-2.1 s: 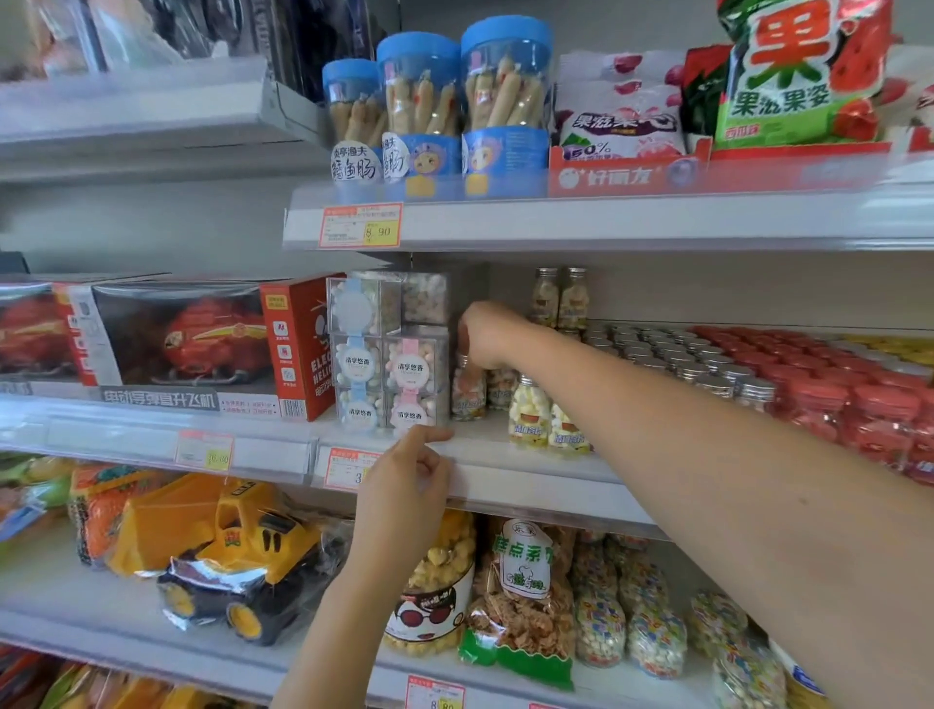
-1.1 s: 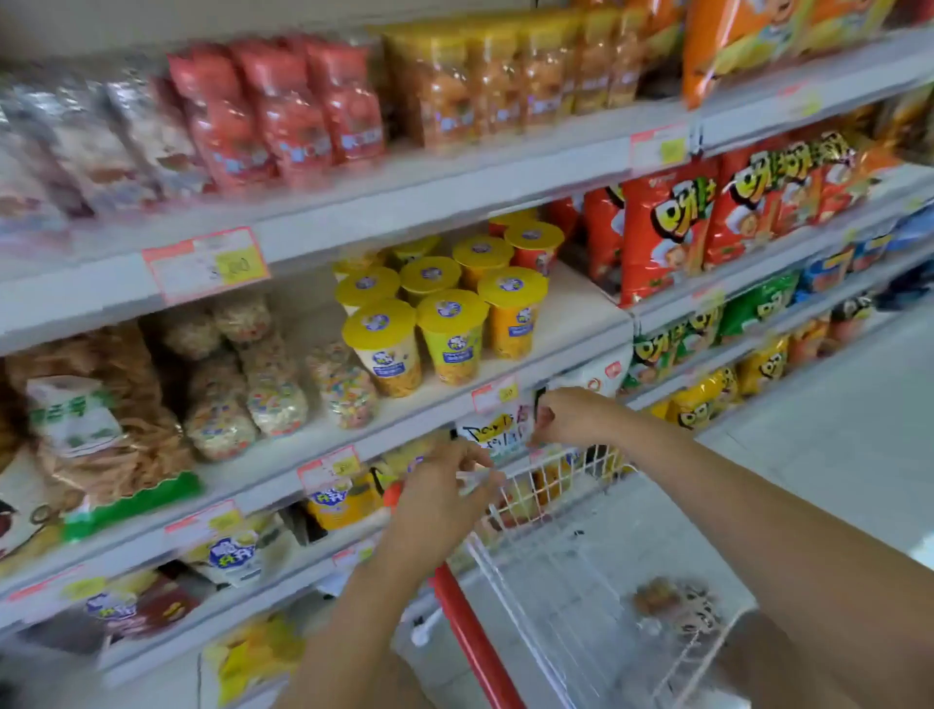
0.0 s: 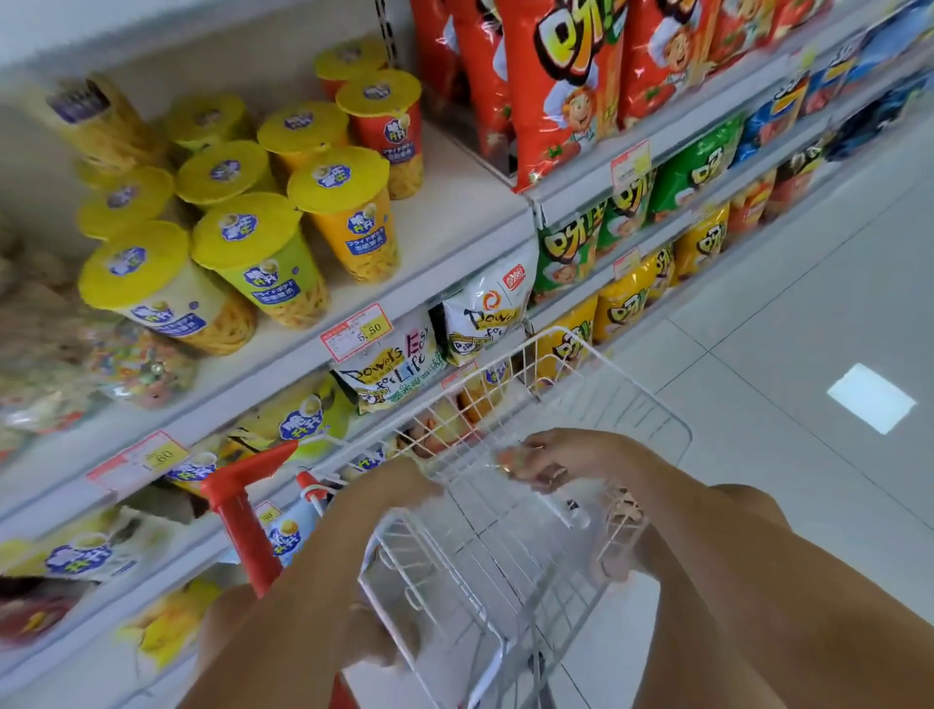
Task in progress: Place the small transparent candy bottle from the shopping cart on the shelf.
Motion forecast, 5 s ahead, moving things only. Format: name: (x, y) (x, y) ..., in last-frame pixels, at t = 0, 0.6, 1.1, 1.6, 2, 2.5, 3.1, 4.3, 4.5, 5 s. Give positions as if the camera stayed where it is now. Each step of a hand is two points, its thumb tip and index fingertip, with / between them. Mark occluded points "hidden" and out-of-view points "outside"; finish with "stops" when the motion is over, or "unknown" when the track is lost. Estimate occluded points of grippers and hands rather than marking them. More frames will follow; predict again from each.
small clear candy bottle with gray cap: (528, 465) (121, 483) hidden hidden hidden outside outside outside stops
left hand: (440, 488)/(429, 500) (177, 317)/(229, 291) unknown
right hand: (514, 479)/(512, 469) (282, 266)/(247, 359) unknown

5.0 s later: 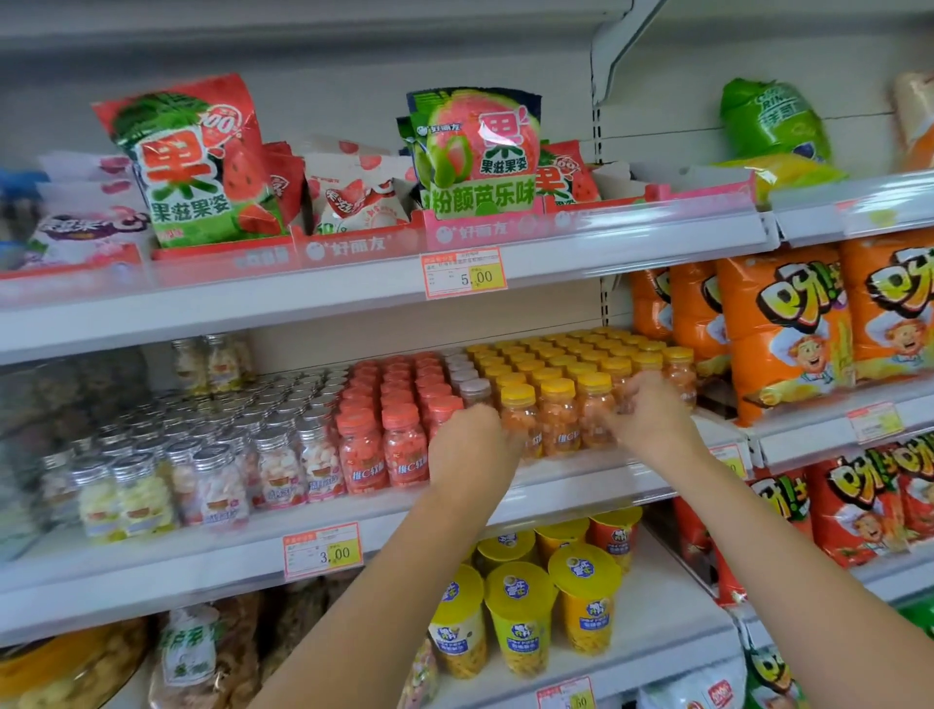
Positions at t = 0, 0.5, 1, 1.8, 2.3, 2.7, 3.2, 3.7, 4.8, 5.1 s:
left hand: (520, 426)/(499, 447) (375, 466)/(341, 482) (376, 463)/(325, 479) (381, 464)/(325, 479) (231, 494)/(198, 511) (246, 491)/(199, 532) (248, 494)/(190, 529) (247, 495)/(197, 533) (249, 490)/(210, 527) (248, 489)/(219, 509)
right hand: (584, 408)/(622, 389) (429, 450)/(472, 428) (402, 456)/(454, 443) (416, 447)/(471, 418) (252, 473)/(257, 397) (250, 472)/(257, 418) (270, 478)/(267, 413) (267, 376)/(253, 376) (276, 402)/(256, 391) (282, 395)/(258, 391)

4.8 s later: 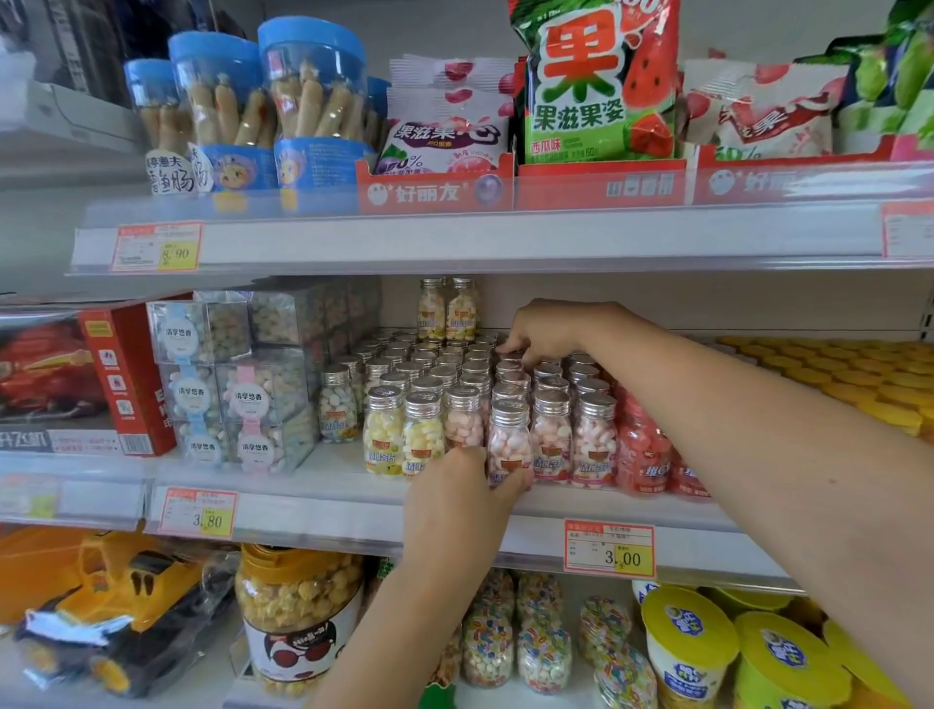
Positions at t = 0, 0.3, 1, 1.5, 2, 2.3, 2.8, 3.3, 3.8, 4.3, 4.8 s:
silver-capped bottle of pink and white candy: (509, 443) (510, 443) (509, 442) (509, 442) (510, 447) (510, 447) (510, 447) (510, 447) (510, 447) (508, 448) (491, 450)
left hand: (533, 457)/(487, 486) (533, 456)/(489, 467) (532, 456)/(489, 481) (530, 456)/(486, 482) (486, 429)/(463, 415) (445, 455)/(343, 403) (431, 448)/(369, 457) (436, 449)/(371, 458) (419, 450)/(364, 412) (430, 454)/(365, 417) (443, 452)/(341, 390)
right hand: (522, 361)/(497, 346) (528, 355)/(499, 346) (523, 353)/(499, 345) (521, 349)/(500, 345) (529, 355)/(500, 335) (506, 331)/(489, 317) (454, 417)/(435, 382) (454, 424)/(429, 385) (405, 434)/(415, 392) (500, 452)/(478, 399) (476, 445)/(459, 408)

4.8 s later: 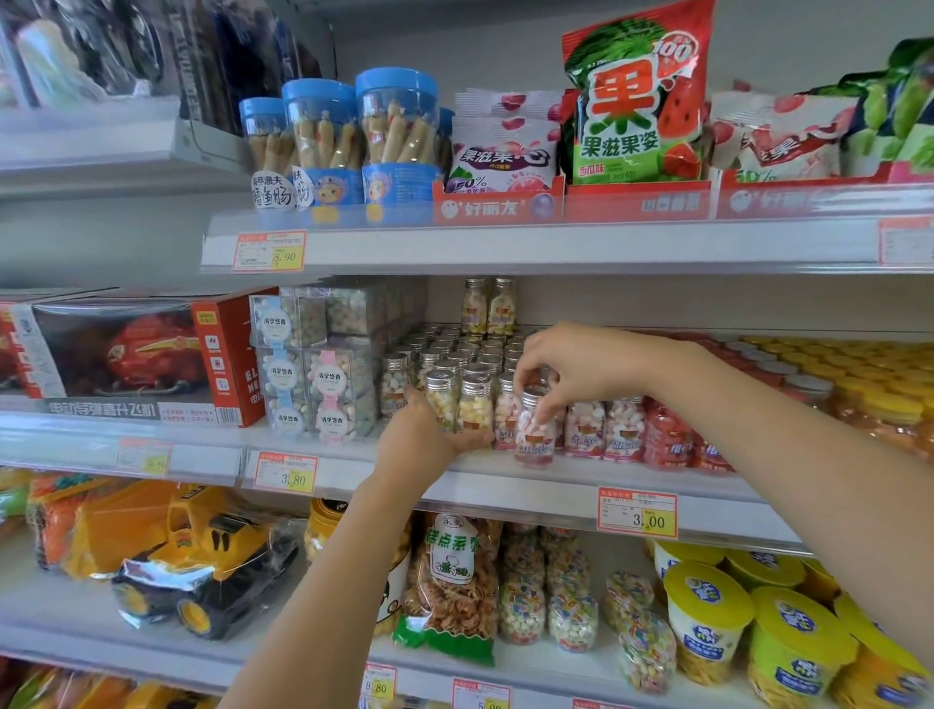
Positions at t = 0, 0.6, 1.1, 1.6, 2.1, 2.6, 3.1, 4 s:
silver-capped bottle of pink and white candy: (536, 425) (509, 423) stops
left hand: (492, 428)/(403, 374) (489, 427)/(409, 387) (489, 419)/(399, 371) (509, 430)/(401, 370) (537, 407)/(495, 367) (526, 401)/(499, 389) (520, 399)/(454, 353) (476, 426)/(419, 406)
right hand: (524, 420)/(508, 390) (501, 414)/(486, 389) (515, 360)/(495, 352) (511, 377)/(485, 370) (504, 381)/(486, 376) (507, 384)/(492, 377) (520, 376)/(490, 366) (444, 374)/(444, 362)

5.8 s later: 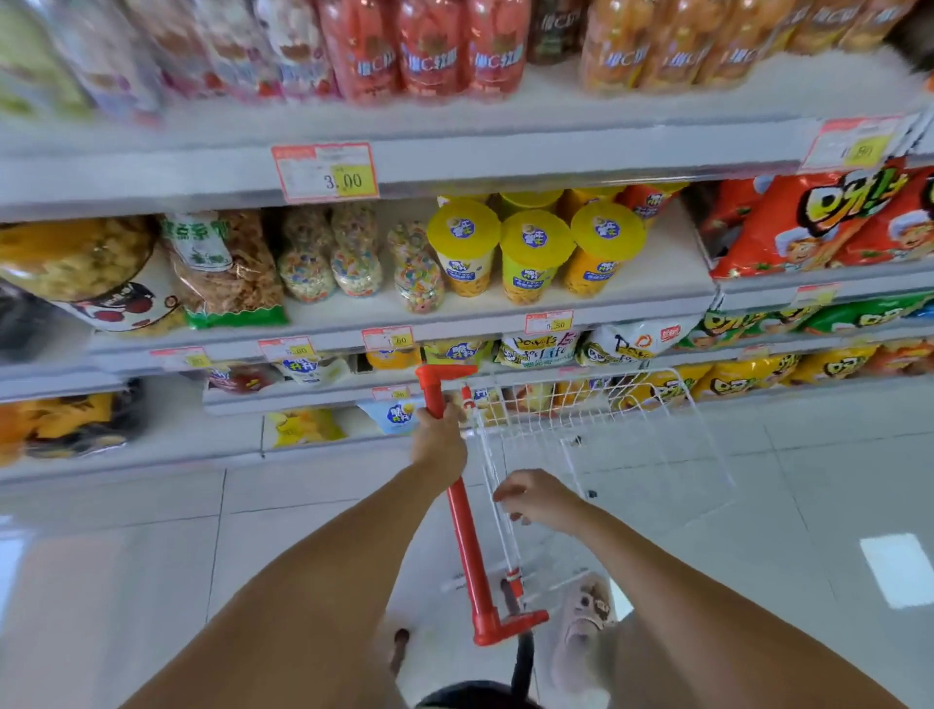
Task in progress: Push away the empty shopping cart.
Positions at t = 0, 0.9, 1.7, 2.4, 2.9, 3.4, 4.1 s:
white wire shopping cart with red handle: (584, 475) (287, 533) outside outside outside hidden hidden
left hand: (456, 428)/(440, 406) (132, 568)/(141, 579) outside outside unknown
right hand: (504, 502)/(497, 503) (293, 596)/(272, 600) (40, 695)/(48, 690) outside outside outside outside

